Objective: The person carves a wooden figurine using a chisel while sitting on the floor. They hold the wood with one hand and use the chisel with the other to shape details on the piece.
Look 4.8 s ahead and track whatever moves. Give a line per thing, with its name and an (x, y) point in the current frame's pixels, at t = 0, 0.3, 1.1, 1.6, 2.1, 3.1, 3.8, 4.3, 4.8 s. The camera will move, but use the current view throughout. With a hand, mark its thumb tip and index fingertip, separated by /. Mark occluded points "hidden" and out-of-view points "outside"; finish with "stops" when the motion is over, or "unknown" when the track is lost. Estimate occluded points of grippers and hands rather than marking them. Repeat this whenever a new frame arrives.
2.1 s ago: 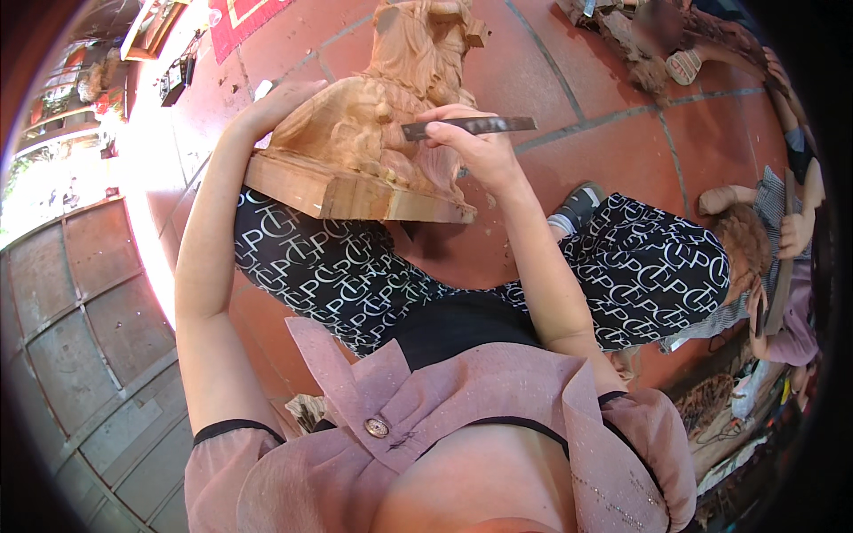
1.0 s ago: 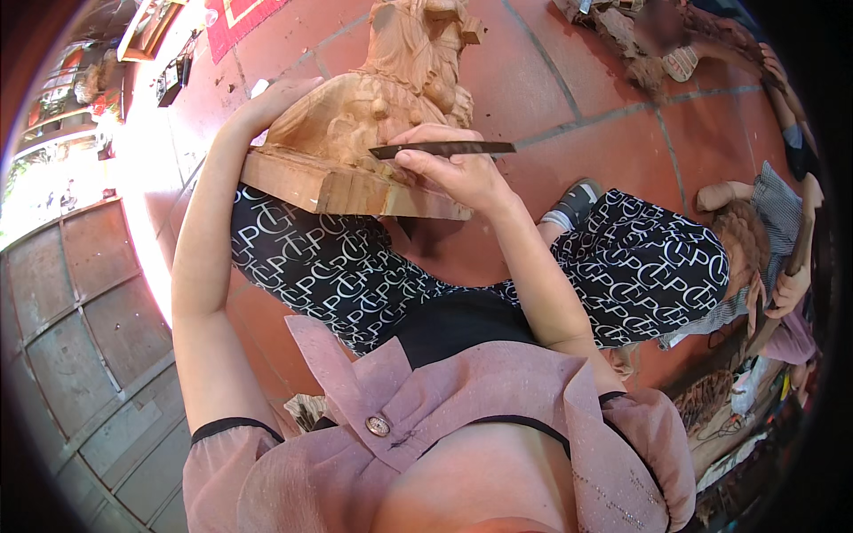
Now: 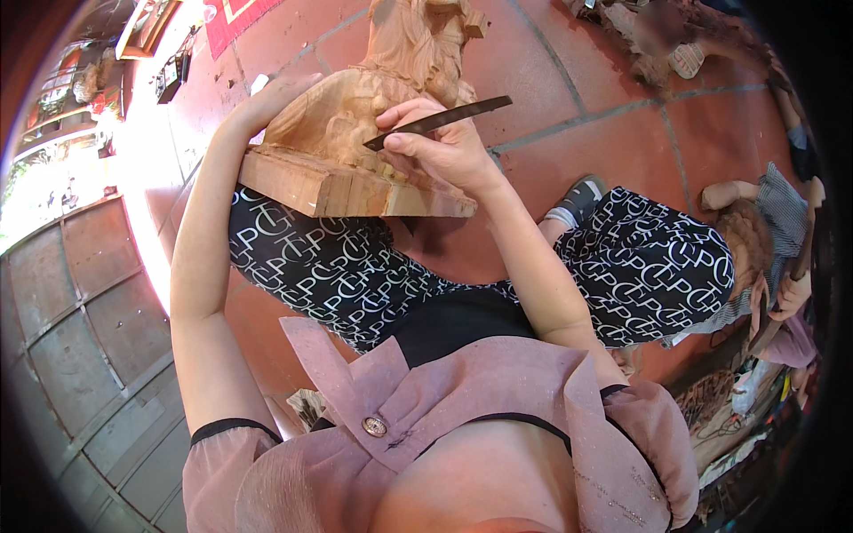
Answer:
flat metal chisel: (439, 120) (473, 93) (422, 131) (479, 99) (470, 133) (453, 185) (432, 176) (439, 178) (438, 168)
carved wooden figurine: (375, 109) (372, 113) (367, 122) (375, 127) (363, 125) stops
left hand: (315, 86)/(327, 85) (312, 81)/(316, 83) (313, 90)/(323, 88) (300, 93)/(308, 90) (291, 103)/(300, 97) stops
right hand: (395, 136)/(387, 126) (424, 102)/(420, 116) (375, 161)/(372, 158) (428, 119)/(441, 120) (425, 130)/(437, 139) (414, 181)/(408, 182) (399, 172)/(388, 167) (400, 175)/(391, 171) (396, 180)/(388, 174)

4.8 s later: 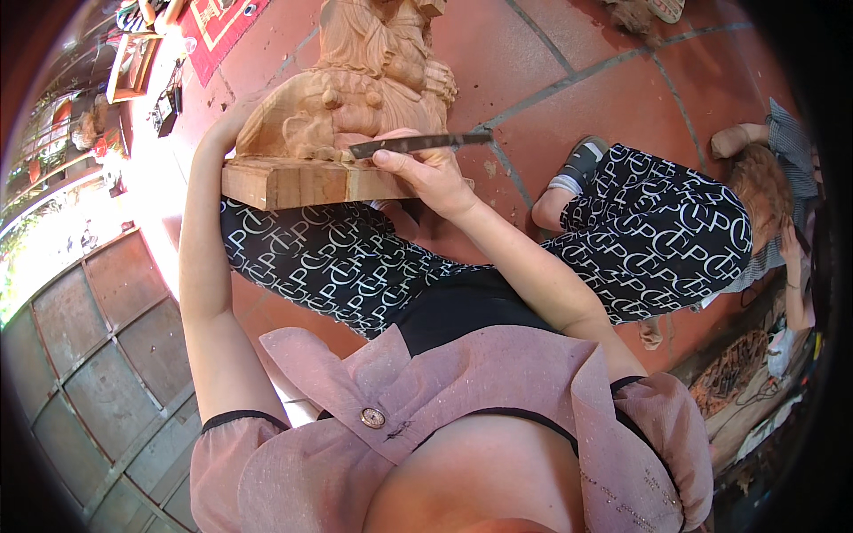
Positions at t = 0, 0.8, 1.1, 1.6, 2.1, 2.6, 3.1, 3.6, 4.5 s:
flat metal chisel: (421, 143) (410, 120) (408, 121) (397, 84) (377, 76) (389, 72) (435, 117) (396, 162) (403, 149)
right hand: (379, 160)/(371, 155) (368, 129)/(375, 134) (366, 131)/(374, 134) (364, 124)/(364, 116) (352, 112)/(353, 106) (357, 110)/(358, 108) (399, 149)/(401, 136) (369, 159)/(371, 150) (373, 150)/(371, 143)

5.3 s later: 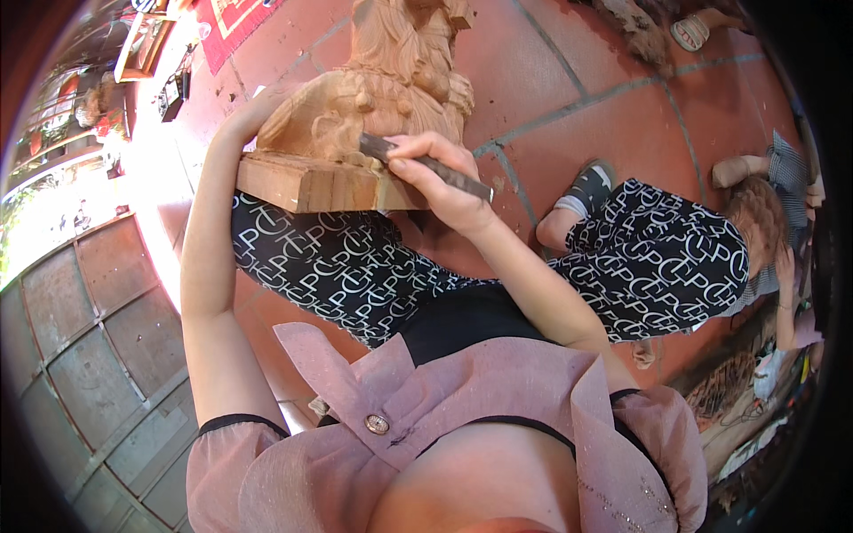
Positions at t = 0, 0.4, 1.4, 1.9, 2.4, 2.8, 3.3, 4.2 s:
flat metal chisel: (426, 165) (430, 168) (454, 155) (431, 155) (451, 154) (450, 156) (475, 141) (430, 164)
carved wooden figurine: (375, 107) (375, 107) (373, 114) (369, 119) (370, 118) (372, 114) (367, 116) (364, 131)
right hand: (399, 163)/(396, 157) (402, 163)/(399, 158) (425, 147)/(425, 129) (405, 152)/(406, 143) (419, 154)/(420, 147) (419, 155)/(420, 149) (440, 143)/(443, 133) (397, 164)/(398, 150)

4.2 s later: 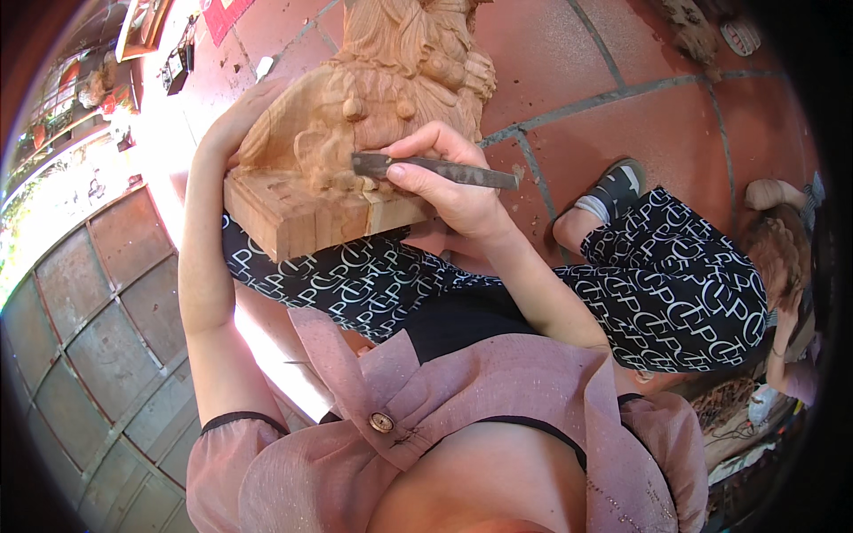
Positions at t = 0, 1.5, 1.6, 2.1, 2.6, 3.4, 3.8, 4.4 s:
flat metal chisel: (435, 171) (458, 156) (439, 157) (428, 158) (433, 160) (440, 153) (440, 150) (433, 130)
carved wooden figurine: (369, 116) (373, 102) (378, 99) (381, 93) stops
left hand: (288, 89)/(302, 82) (292, 83)/(306, 77) (294, 81)/(309, 76) (301, 79)/(316, 75) (304, 76)/(319, 74) stops
right hand: (397, 171)/(399, 154) (418, 150)/(419, 140) (394, 152)/(396, 143) (386, 153)/(392, 150) (387, 156)/(390, 149) (389, 154)/(392, 148) (385, 153)/(385, 146) (383, 136)/(383, 127)

